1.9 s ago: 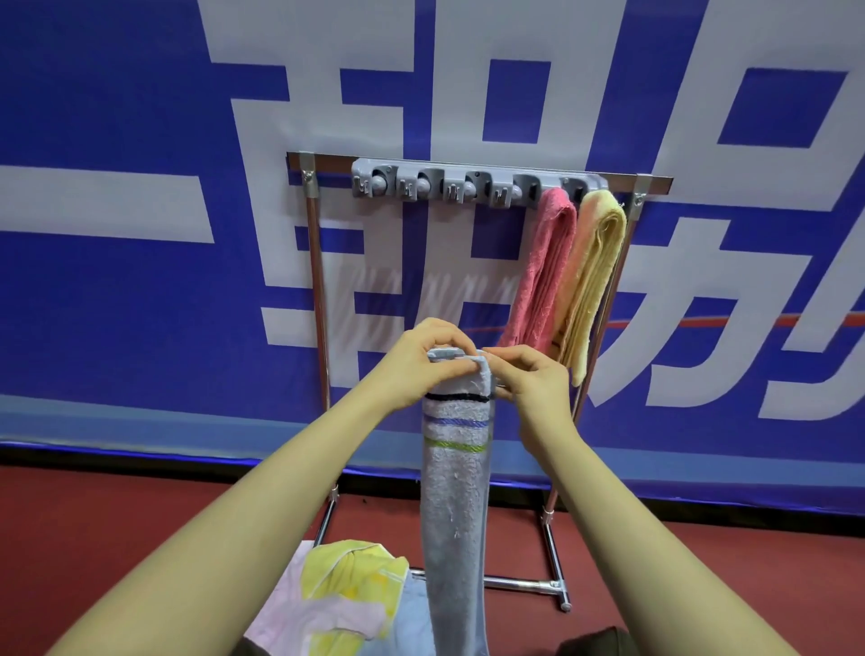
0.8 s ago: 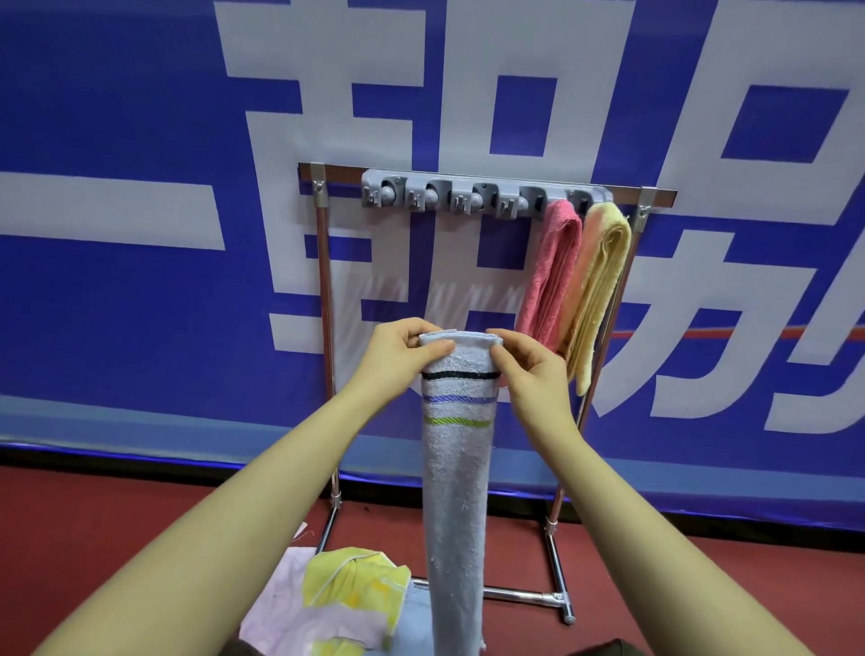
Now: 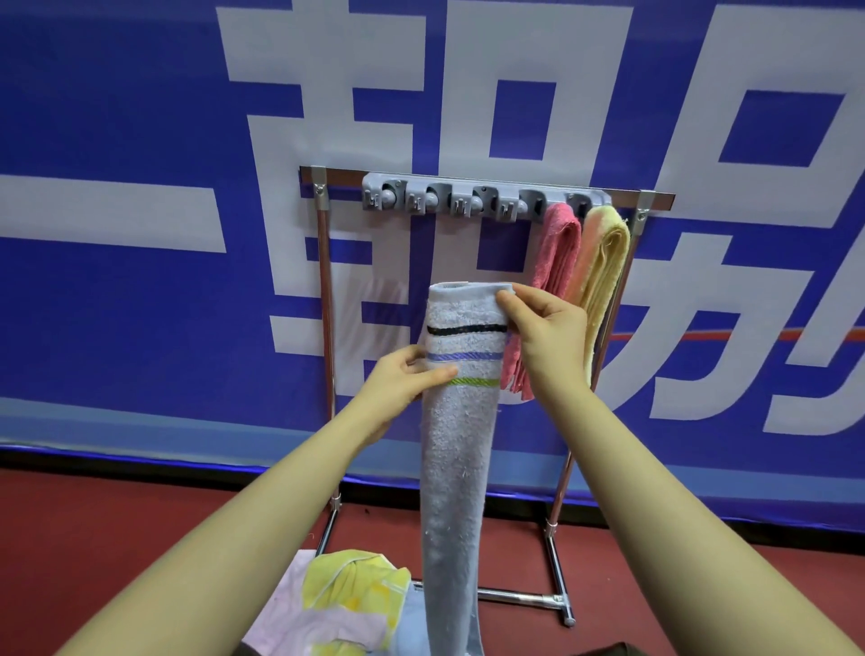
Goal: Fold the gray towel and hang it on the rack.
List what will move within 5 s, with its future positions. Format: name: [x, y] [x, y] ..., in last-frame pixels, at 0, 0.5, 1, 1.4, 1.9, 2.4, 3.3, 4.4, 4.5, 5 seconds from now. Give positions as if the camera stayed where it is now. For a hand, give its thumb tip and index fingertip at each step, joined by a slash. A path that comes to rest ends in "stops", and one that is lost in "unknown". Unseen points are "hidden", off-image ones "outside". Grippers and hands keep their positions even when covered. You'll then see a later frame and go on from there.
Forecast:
gray striped towel: [457, 453] [457, 449] [438, 457] [439, 434] [431, 425] [478, 462] [429, 441] [454, 436] [456, 432] [489, 450]
left hand: [454, 371]/[450, 355] [456, 365]/[433, 329] [442, 316]/[450, 298] [420, 287]/[422, 270] [412, 290]/[391, 259] [462, 366]/[460, 328] [419, 301]/[421, 278] [448, 311]/[447, 283] [440, 308]/[436, 280] [467, 348]/[454, 308]
right hand: [503, 296]/[499, 281] [525, 295]/[523, 286] [517, 316]/[497, 319] [454, 354]/[458, 346] [466, 352]/[481, 346] [506, 331]/[518, 328] [460, 347]/[473, 346] [487, 342]/[512, 336] [480, 339]/[505, 336] [501, 339]/[518, 330]

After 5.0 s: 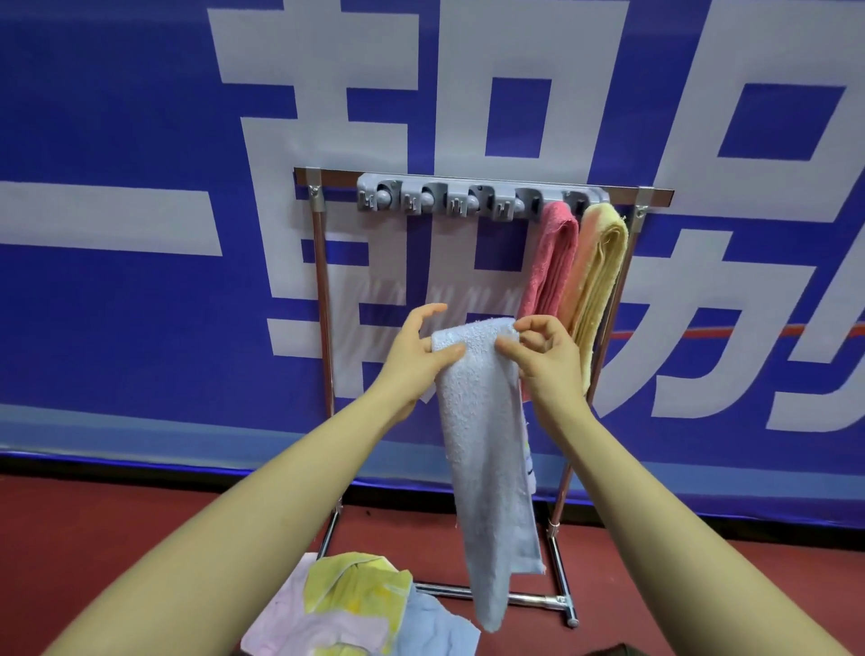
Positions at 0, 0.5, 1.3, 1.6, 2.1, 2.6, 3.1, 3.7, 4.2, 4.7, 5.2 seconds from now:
gray striped towel: [487, 453] [471, 431] [472, 440] [475, 431] [478, 413] [476, 375] [489, 307] [495, 297] [490, 312] [492, 305] [502, 310]
left hand: [463, 350]/[449, 309] [469, 325]/[449, 305] [476, 328]/[467, 310] [475, 323]/[461, 297] [508, 291]/[493, 253] [493, 252]/[484, 226] [499, 192]/[500, 181] [497, 194]/[494, 176] [492, 205]/[497, 198] [486, 248]/[502, 227] [507, 270]/[498, 243]
right hand: [497, 341]/[514, 331] [497, 342]/[508, 319] [510, 356]/[506, 332] [506, 349]/[504, 343] [542, 289]/[514, 295] [510, 252]/[507, 261] [526, 193]/[532, 191] [519, 201]/[522, 198] [513, 217]/[508, 213] [495, 255]/[501, 243] [527, 259]/[520, 251]

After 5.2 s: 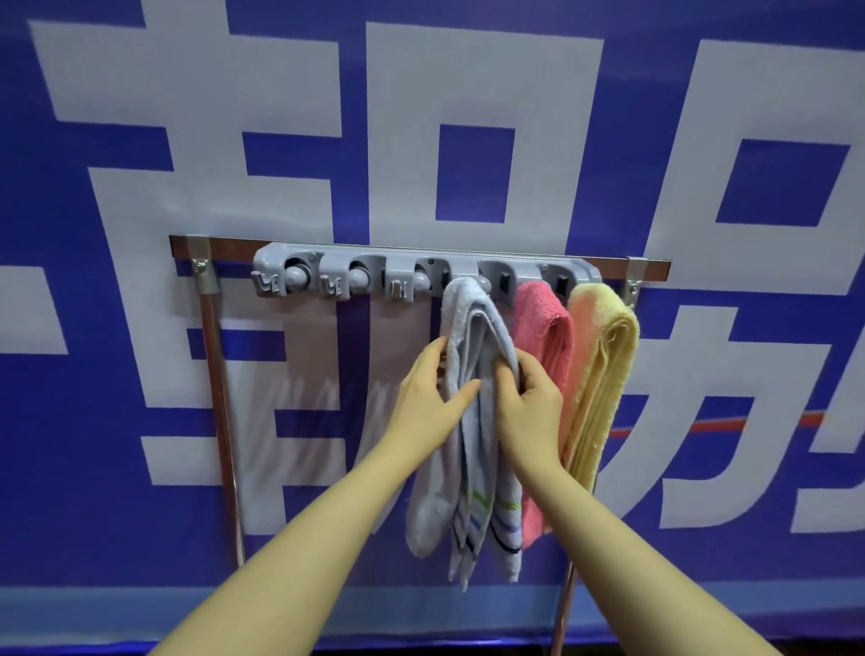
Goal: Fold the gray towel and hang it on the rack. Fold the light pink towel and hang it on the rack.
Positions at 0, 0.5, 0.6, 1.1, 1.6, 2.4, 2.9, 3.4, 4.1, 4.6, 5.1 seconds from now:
gray striped towel: [470, 430] [449, 435] [448, 429] [465, 423] [457, 436] [463, 423] [452, 469] stops
left hand: [475, 381]/[459, 339] [446, 377]/[452, 380] [445, 383]/[449, 381] [454, 441]/[438, 431] [425, 445]/[420, 448] [443, 497]/[448, 466] [404, 628]/[409, 567] outside outside outside outside
right hand: [503, 364]/[492, 351] [442, 419]/[450, 404] [456, 420]/[451, 413] [477, 448]/[471, 430] [490, 447]/[481, 432] [468, 491]/[465, 446] [464, 622]/[454, 570] outside outside outside outside

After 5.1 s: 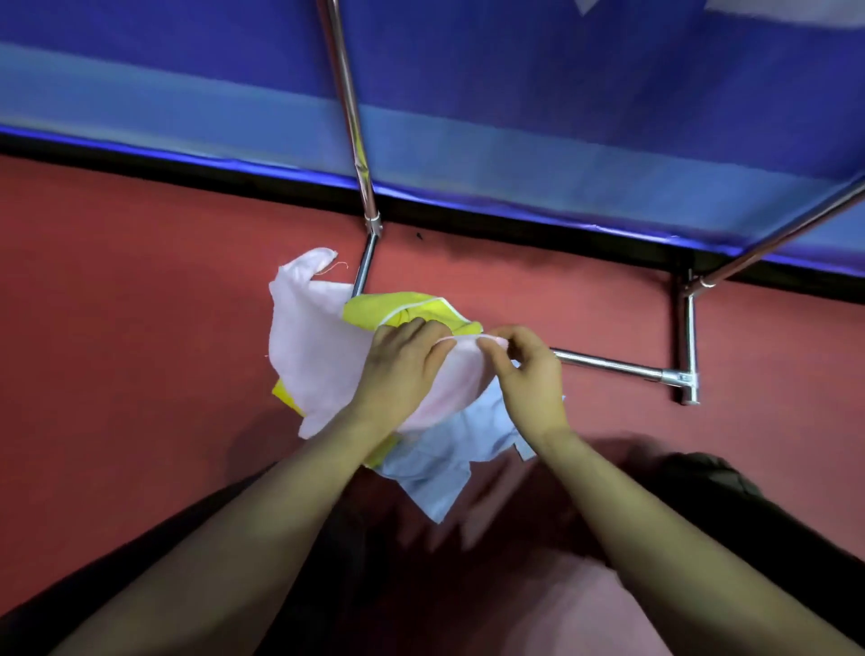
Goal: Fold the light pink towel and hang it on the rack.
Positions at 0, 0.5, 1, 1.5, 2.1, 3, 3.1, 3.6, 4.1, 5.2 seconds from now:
left hand: [445, 338]/[441, 346] [660, 364]/[632, 338] unknown
right hand: [485, 341]/[481, 346] [772, 333]/outside unknown

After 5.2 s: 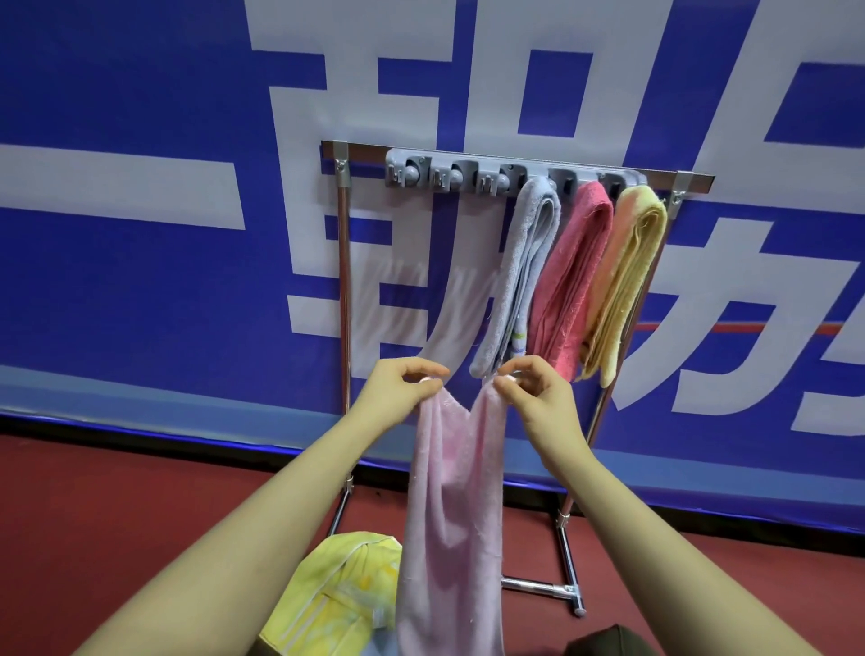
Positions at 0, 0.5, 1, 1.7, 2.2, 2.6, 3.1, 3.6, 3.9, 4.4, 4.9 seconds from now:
light pink towel: [456, 521] [440, 507] [435, 503] [443, 494] [439, 491] [467, 475] [462, 495] [460, 503] [484, 501] [462, 493] [446, 489]
left hand: [438, 382]/[450, 373] [457, 380]/[469, 363] [464, 364]/[464, 361] [470, 358]/[466, 366] [464, 376]/[450, 379] [443, 380]/[433, 379] [428, 363]/[434, 338] [433, 392]/[451, 391] [433, 403]/[465, 378] [479, 367]/[478, 364] [484, 351]/[467, 344]
right hand: [497, 381]/[499, 376] [481, 378]/[474, 375] [458, 382]/[474, 362] [479, 362]/[493, 349] [494, 346]/[494, 339] [530, 338]/[529, 332] [540, 353]/[537, 346] [531, 361]/[531, 358] [524, 363]/[524, 357] [495, 362]/[497, 357] [491, 352]/[482, 349]

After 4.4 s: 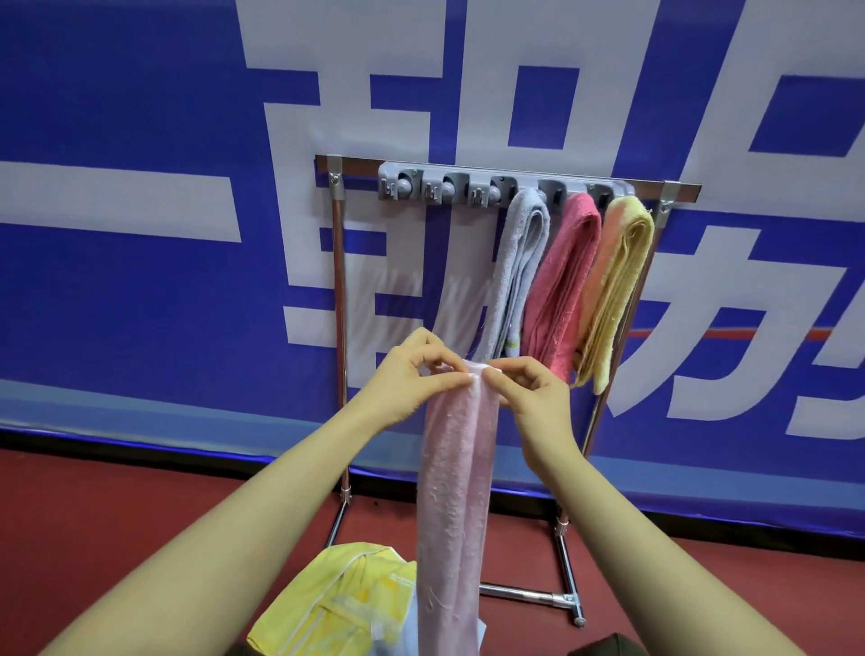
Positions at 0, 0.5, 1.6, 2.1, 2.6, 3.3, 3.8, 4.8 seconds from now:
light pink towel: [454, 503] [438, 500] [461, 479] [462, 471] [451, 456] [454, 434] [448, 439] [477, 453]
left hand: [469, 378]/[468, 375] [474, 362]/[458, 355] [451, 339]/[451, 335] [455, 393]/[446, 339] [452, 322]/[469, 309] [438, 312]/[426, 279] [426, 312]/[419, 276] [478, 343]/[484, 308]
right hand: [485, 372]/[488, 368] [481, 363]/[473, 360] [499, 337]/[498, 325] [518, 319]/[522, 318] [513, 340]/[490, 355] [471, 385]/[491, 363] [477, 379]/[489, 378] [527, 329]/[534, 331]

